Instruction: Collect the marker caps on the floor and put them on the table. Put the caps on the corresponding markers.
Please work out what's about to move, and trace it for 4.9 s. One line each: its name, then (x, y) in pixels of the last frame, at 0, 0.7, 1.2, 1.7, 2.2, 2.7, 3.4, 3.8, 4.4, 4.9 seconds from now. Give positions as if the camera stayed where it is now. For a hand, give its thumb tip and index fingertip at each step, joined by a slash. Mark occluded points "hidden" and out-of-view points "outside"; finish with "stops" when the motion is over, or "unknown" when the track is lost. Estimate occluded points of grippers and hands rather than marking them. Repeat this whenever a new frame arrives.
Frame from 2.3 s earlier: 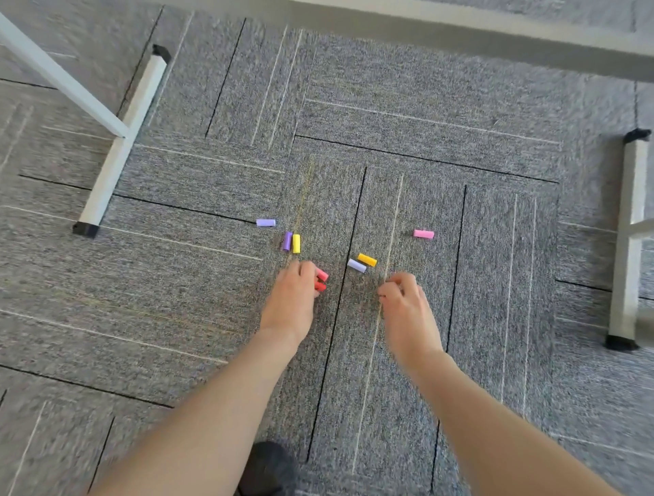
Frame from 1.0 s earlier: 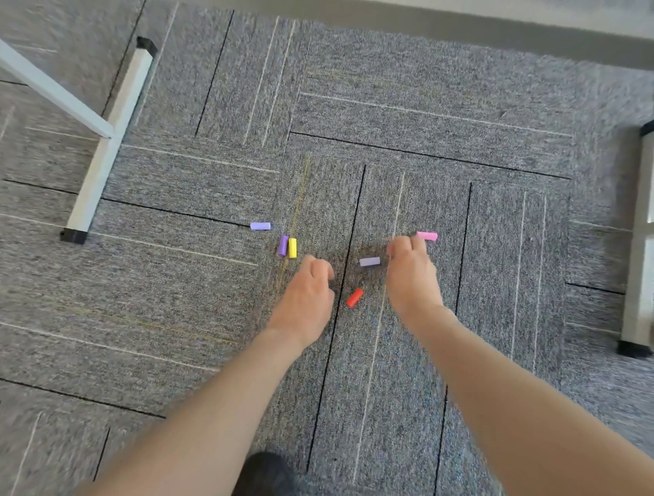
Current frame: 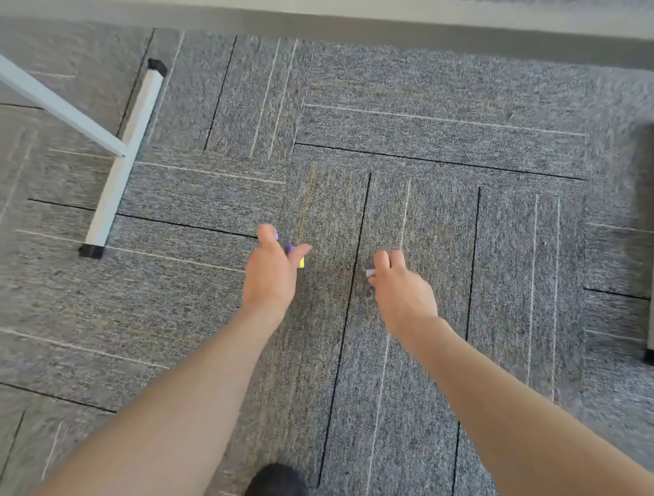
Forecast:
purple cap: (289, 248) hidden hidden hidden (440, 147) hidden hidden hidden hidden hidden
left hand: (303, 241)/(277, 235) (283, 249)/(281, 250) (254, 254)/(262, 243) (251, 262)/(247, 264) (503, 137)/(541, 105) unknown
right hand: (392, 296)/(384, 261) (371, 273)/(374, 272) (323, 248)/(330, 253) (326, 265)/(331, 261) unknown

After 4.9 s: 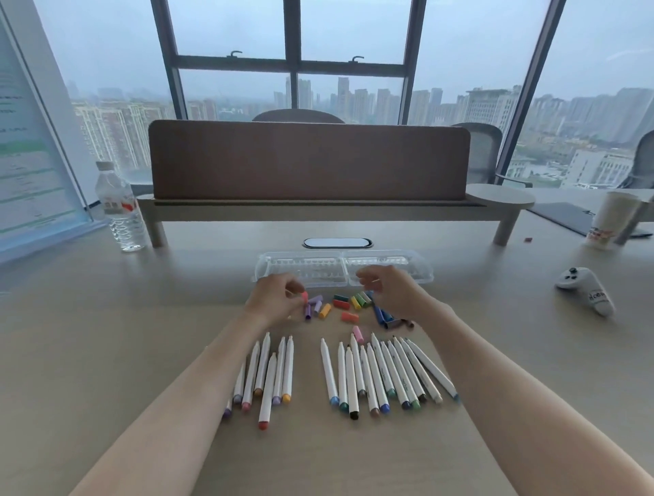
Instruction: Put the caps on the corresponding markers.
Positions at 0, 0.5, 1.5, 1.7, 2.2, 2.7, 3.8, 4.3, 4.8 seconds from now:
white marker with blue end: (432, 369) (432, 369) (433, 374) (435, 367) (449, 359) (450, 344) (446, 328) (447, 321) (443, 326)
left hand: (302, 297)/(302, 291) (325, 303)/(323, 299) (333, 327)/(333, 326) (334, 329)/(334, 327) (365, 298)/(367, 294) (398, 306)/(385, 307) (409, 284)/(406, 286) (418, 282)/(411, 287) (418, 287)/(413, 292)
right hand: (379, 294)/(361, 274) (408, 312)/(402, 307) (415, 348)/(429, 353) (419, 343)/(431, 352) (438, 343)/(454, 350) (444, 327)/(449, 336) (439, 318)/(442, 325) (439, 308)/(437, 317) (429, 309)/(429, 323)

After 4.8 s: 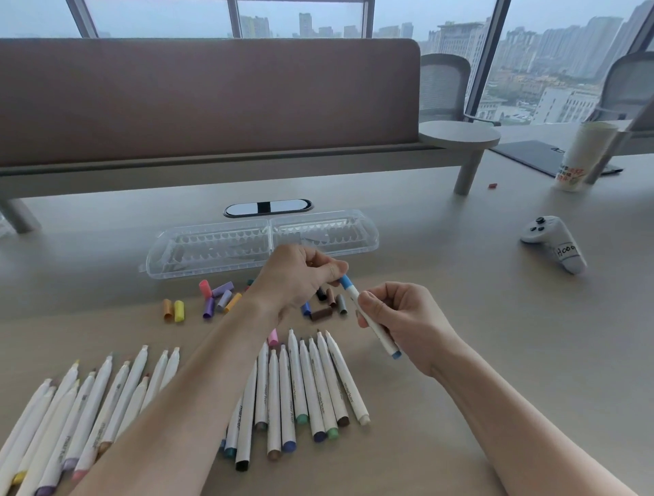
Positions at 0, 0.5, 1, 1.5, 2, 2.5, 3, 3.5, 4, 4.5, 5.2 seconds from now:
white marker with blue end: (373, 319) (378, 345) (380, 365) (394, 392) stops
blue cap: (345, 281) (350, 307) (359, 324) (354, 321) stops
white marker with beige end: (347, 379) (347, 379) (347, 379) (347, 379) (350, 365) (349, 361) (347, 357) (350, 309) (347, 304) stops
beige cap: (288, 279) (288, 279) (288, 279) (288, 279) (290, 274) (293, 269) (295, 264) (303, 265) (302, 268) (316, 273) (330, 282)
left hand: (345, 265)/(341, 271) (304, 280)/(300, 286) (303, 284)/(289, 299) (277, 273)/(271, 284) (295, 282)/(298, 271) (290, 282)/(298, 271) (300, 280)/(296, 257) (296, 263)/(301, 257) (300, 260)/(311, 250) (313, 264)/(320, 262) (334, 266)/(330, 272)
right hand: (358, 295)/(358, 313) (359, 324)/(369, 327) (357, 351)/(386, 346) (341, 365)/(363, 369) (343, 335)/(377, 358) (334, 353)/(365, 363) (343, 348)/(375, 357) (358, 321)/(378, 341) (354, 317)/(368, 337) (348, 317)/(361, 336) (350, 306)/(351, 332)

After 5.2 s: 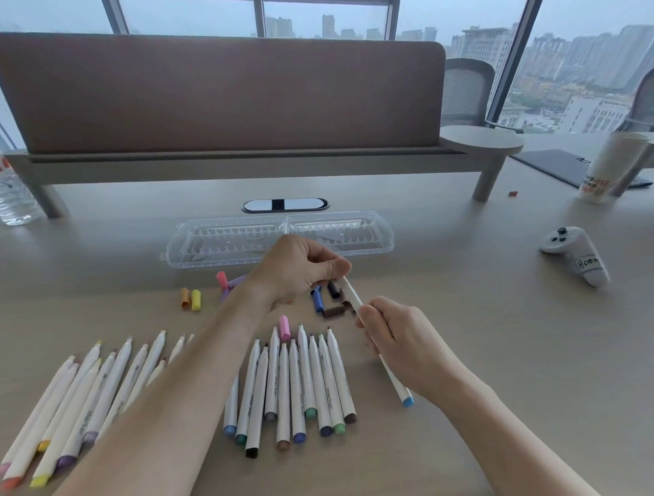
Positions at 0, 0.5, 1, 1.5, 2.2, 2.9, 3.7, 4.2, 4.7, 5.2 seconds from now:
white marker with beige end: (358, 305) (351, 346) (364, 362) stops
beige cap: (343, 280) (336, 302) (348, 318) stops
white marker with brown end: (340, 376) (340, 376) (340, 376) (340, 376) (316, 373) (305, 345) (253, 309) (262, 323) (310, 331) (328, 361)
brown cap: (334, 311) (334, 311) (334, 311) (334, 311) (334, 311) (334, 311) (317, 293) (312, 309) (340, 291) (338, 320)
left hand: (348, 265)/(344, 270) (345, 284)/(343, 285) (340, 269)/(340, 274) (328, 327)/(310, 344) (324, 353)/(296, 368) (307, 334)/(301, 353) (248, 309)/(266, 314) (271, 321)/(278, 331) (275, 306)/(291, 338) (231, 298)/(232, 316)
right hand: (363, 304)/(363, 331) (400, 297)/(395, 330) (395, 305)/(395, 335) (384, 311)/(391, 332) (364, 282)/(373, 305) (356, 297)/(354, 304) (326, 303)/(317, 295) (316, 308)/(314, 298) (346, 278)/(334, 282) (348, 294)/(335, 298)

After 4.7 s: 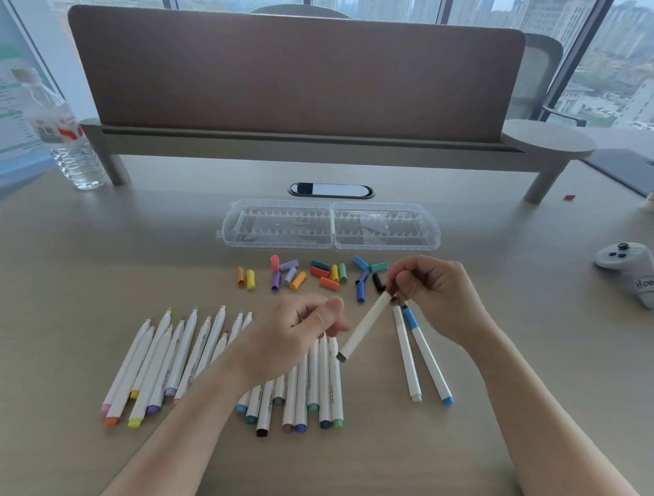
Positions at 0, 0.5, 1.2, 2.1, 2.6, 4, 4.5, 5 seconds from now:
white marker with brown end: (365, 325) (385, 359) stops
brown cap: (392, 288) (388, 317) stops
white marker with light green end: (335, 381) (335, 381) (335, 381) (340, 345) (312, 280) (337, 297) (342, 296) (342, 330)
light green cap: (342, 273) (342, 273) (342, 273) (342, 273) (342, 273) (367, 285) (370, 281) (360, 293)
left hand: (338, 301)/(348, 331) (291, 285)/(290, 301) (321, 324)/(313, 327) (347, 324)/(325, 344) (309, 275)/(317, 280) (333, 293)/(344, 305) (342, 287)/(358, 308) (360, 306)/(352, 323)
right hand: (400, 277)/(389, 281) (397, 290)/(385, 293) (407, 286)/(398, 286) (406, 285)/(399, 287) (378, 272)/(372, 271) (375, 288)/(377, 282) (376, 284)/(382, 277) (399, 277)/(399, 275)

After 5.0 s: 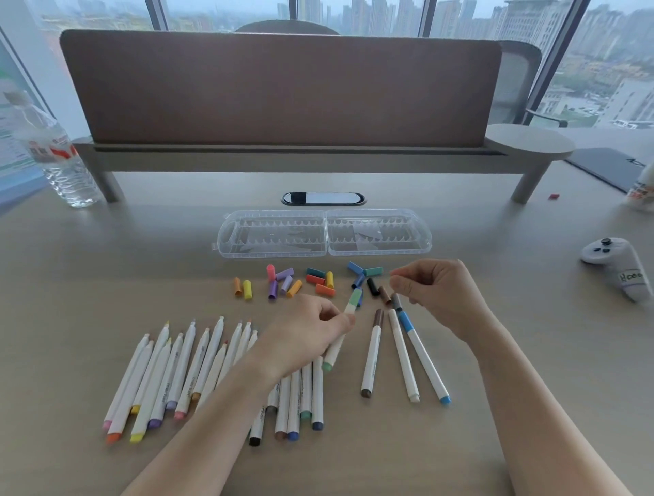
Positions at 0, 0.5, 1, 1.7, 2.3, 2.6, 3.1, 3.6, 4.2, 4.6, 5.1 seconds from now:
white marker with light green end: (338, 335) (379, 373) stops
light green cap: (355, 298) (379, 329) stops
white marker with navy end: (318, 393) (318, 393) (318, 393) (324, 375) (251, 305) (267, 304) (289, 310) (290, 307) (304, 315) (299, 331) (307, 320)
navy cap: (359, 281) (359, 281) (359, 281) (359, 281) (359, 281) (359, 281) (359, 281) (360, 287) (362, 295) (357, 291) (341, 298)
left hand: (355, 311)/(348, 328) (394, 351)/(379, 346) (316, 325)/(305, 334) (334, 340)/(314, 354) (253, 288)/(261, 290) (265, 291)/(274, 289) (285, 296)/(296, 289) (288, 296)/(298, 288) (297, 301)/(305, 302) (312, 315)/(320, 319) (316, 315)/(319, 323)
right hand: (392, 281)/(392, 279) (410, 290)/(411, 292) (393, 295)/(393, 296) (385, 302)/(386, 302) (358, 294)/(357, 295) (374, 262)/(362, 275) (405, 275)/(389, 272) (352, 272)/(372, 278) (358, 288)/(357, 296) (358, 278)/(357, 285) (349, 287)/(351, 293)

